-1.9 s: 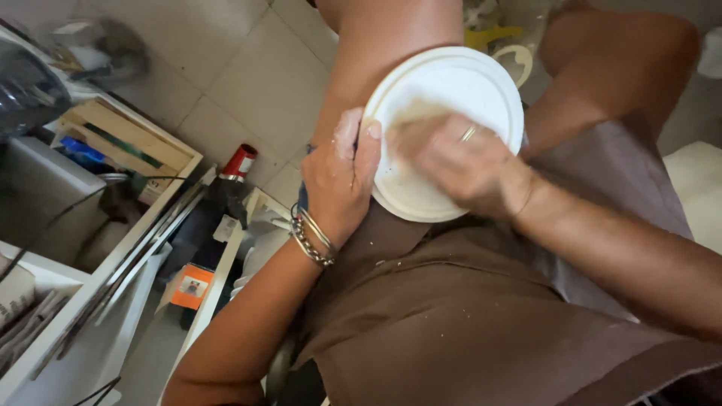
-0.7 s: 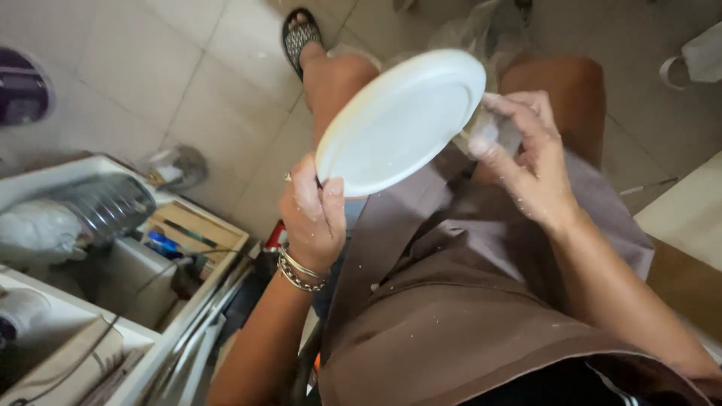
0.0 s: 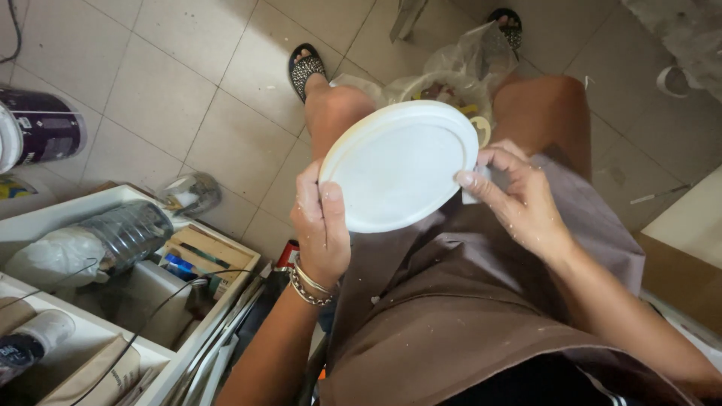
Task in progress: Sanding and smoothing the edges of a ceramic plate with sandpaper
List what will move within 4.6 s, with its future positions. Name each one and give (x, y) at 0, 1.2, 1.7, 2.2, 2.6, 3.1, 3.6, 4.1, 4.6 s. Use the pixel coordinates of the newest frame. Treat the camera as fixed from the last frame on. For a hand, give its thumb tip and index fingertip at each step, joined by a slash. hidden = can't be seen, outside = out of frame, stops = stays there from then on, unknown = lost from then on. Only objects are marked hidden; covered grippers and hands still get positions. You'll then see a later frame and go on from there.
round white ceramic plate: (398, 166) (425, 179) (451, 273) (465, 306) (469, 314) (460, 308) (454, 301) (453, 303) (456, 298)
small folded piece of sandpaper: (476, 184) (609, 218) (557, 246) (523, 264) (491, 273) (498, 278) (495, 250) (465, 265) (472, 271)
left hand: (327, 189)/(328, 163) (364, 210)/(333, 190) (408, 264)/(389, 202) (439, 291)/(437, 230) (453, 296)/(459, 241) (445, 291)/(450, 239) (437, 287)/(440, 235) (429, 285)/(432, 236) (426, 283)/(424, 232)
right hand: (463, 178)/(467, 171) (605, 222)/(597, 228) (561, 257)/(566, 239) (532, 269)/(533, 251) (504, 275)/(502, 261) (510, 286)/(507, 270) (498, 253)/(501, 253) (471, 275)/(471, 262) (487, 277)/(486, 263)

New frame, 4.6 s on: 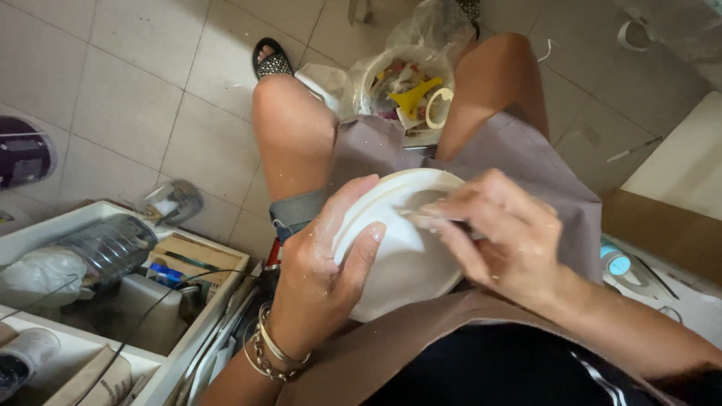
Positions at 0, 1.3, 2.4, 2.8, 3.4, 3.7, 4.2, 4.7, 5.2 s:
round white ceramic plate: (405, 242) (419, 228) (418, 232) (409, 230) (363, 174) (360, 88) (313, 76) (315, 84) (320, 86)
small folded piece of sandpaper: (420, 215) (440, 178) (456, 180) (460, 177) (454, 165) (460, 139) (421, 184) (445, 117) (422, 156)
left hand: (374, 231)/(369, 183) (401, 227)/(385, 185) (396, 232)/(371, 192) (384, 233)/(357, 194) (349, 177)/(309, 101) (352, 210)/(282, 148) (326, 171)/(285, 136) (316, 164)/(261, 131) (326, 173)/(273, 145)
right hand: (434, 219)/(433, 207) (441, 170)/(457, 177) (452, 177)/(466, 181) (460, 174)/(475, 175) (455, 166)/(471, 161) (449, 145)/(456, 152) (423, 184)/(435, 169) (425, 140)/(435, 109) (424, 183)/(421, 164)

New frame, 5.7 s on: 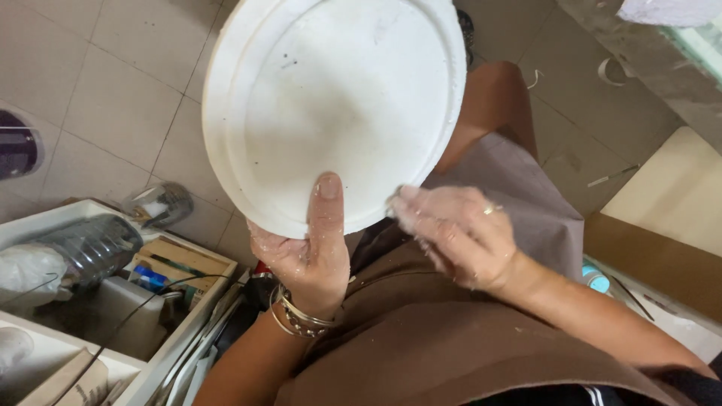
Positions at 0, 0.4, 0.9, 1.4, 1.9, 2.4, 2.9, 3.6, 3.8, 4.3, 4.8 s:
round white ceramic plate: (335, 101) (341, 109) (350, 119) (353, 124) (357, 132) (350, 131) (349, 119) (368, 142) (366, 135) (346, 121) (355, 127)
small folded piece of sandpaper: (396, 204) (430, 171) (435, 192) (445, 199) (460, 177) (453, 168) (490, 113) (503, 116) (491, 130) (486, 147) (474, 155)
left hand: (332, 184)/(277, 150) (337, 192)/(280, 155) (332, 191)/(289, 153) (325, 197)/(287, 148) (321, 186)/(302, 141) (311, 184)/(286, 129) (357, 199)/(294, 133) (374, 211)/(309, 167) (375, 208)/(301, 161) (362, 202)/(289, 159) (371, 205)/(296, 163)
right hand: (418, 221)/(405, 204) (439, 197)/(431, 181) (454, 205)/(449, 189) (464, 227)/(456, 213) (465, 188)/(461, 192) (472, 190)/(468, 181) (498, 132)/(494, 117) (498, 127)/(503, 122) (485, 138)/(488, 135) (476, 156)/(490, 163) (464, 166)/(476, 159)

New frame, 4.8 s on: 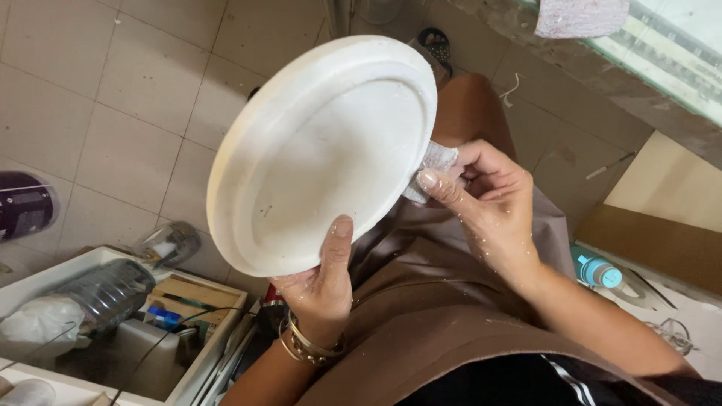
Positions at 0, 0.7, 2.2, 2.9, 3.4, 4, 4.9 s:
round white ceramic plate: (323, 156) (335, 153) (291, 138) (312, 145) (363, 170) (406, 187) (413, 235)
small folded piece of sandpaper: (433, 168) (418, 177) (412, 179) (420, 181) (480, 118) (474, 122) (469, 182)
left hand: (346, 224)/(272, 195) (352, 220)/(272, 199) (333, 214)/(252, 193) (342, 218)/(264, 196) (375, 233)/(317, 193) (396, 237)/(370, 185) (393, 243)/(381, 217)
right hand: (425, 180)/(437, 171) (417, 182)/(426, 192) (409, 188)/(423, 196) (416, 188)/(427, 189) (478, 133)/(479, 121) (489, 129)/(484, 122) (474, 193)/(469, 181)

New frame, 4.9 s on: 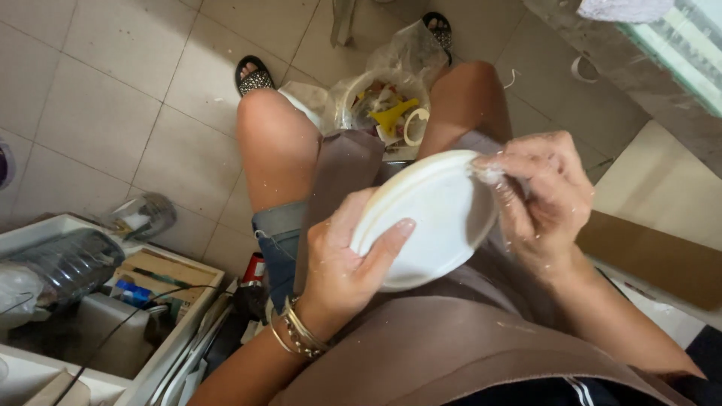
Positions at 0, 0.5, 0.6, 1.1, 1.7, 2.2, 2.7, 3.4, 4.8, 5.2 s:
round white ceramic plate: (425, 220) (421, 244) (423, 239) (430, 235) (430, 238) (421, 236) (424, 227) (396, 219) (370, 121) (371, 116)
small folded piece of sandpaper: (486, 169) (400, 242) (398, 242) (466, 198) (483, 196) (473, 193) (431, 184) (474, 183) (505, 153) (492, 180)
left hand: (405, 227)/(392, 199) (417, 239)/(415, 204) (414, 245)/(417, 204) (422, 235)/(415, 212) (416, 236)/(410, 211) (404, 239)/(394, 214) (418, 225)/(401, 196) (368, 225)/(349, 205) (315, 149)/(289, 112) (335, 153)/(296, 116)
right hand: (490, 181)/(486, 169) (436, 228)/(412, 221) (429, 246)/(398, 228) (477, 209)/(462, 190) (488, 192)/(483, 185) (483, 191)/(476, 187) (462, 177)/(436, 175) (475, 191)/(476, 178) (493, 161)/(477, 169) (467, 197)/(466, 173)

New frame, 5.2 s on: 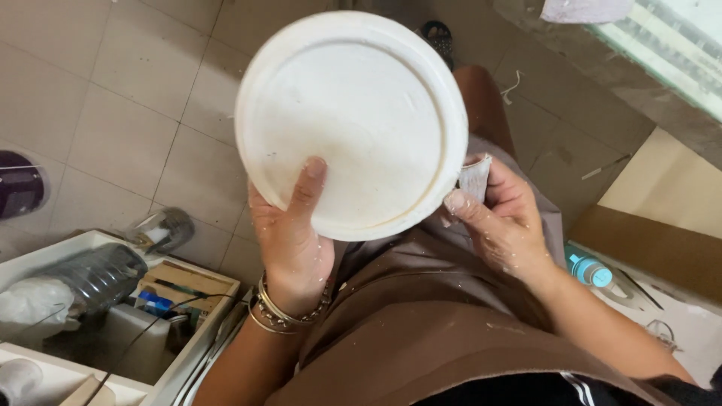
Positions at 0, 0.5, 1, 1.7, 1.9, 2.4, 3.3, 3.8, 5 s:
round white ceramic plate: (351, 125) (358, 134) (348, 131) (348, 146) (348, 146) (376, 203) (401, 263) (411, 261) (419, 264)
small folded piece of sandpaper: (474, 179) (476, 190) (494, 159) (499, 141) (483, 160) (492, 190) (503, 215) (511, 217) (475, 221)
left hand: (317, 162)/(282, 130) (323, 168)/(289, 131) (316, 162)/(281, 130) (317, 166)/(289, 137) (318, 165)/(294, 133) (320, 181)/(301, 156) (386, 235)/(370, 221) (398, 236)/(382, 222) (418, 240)/(401, 225)
right hand: (450, 197)/(450, 175) (447, 202)/(456, 188) (503, 157)/(467, 133) (486, 151)/(470, 119) (463, 177)/(451, 142) (462, 212)/(451, 174) (501, 224)/(486, 206) (517, 224)/(500, 219) (471, 222)/(475, 219)

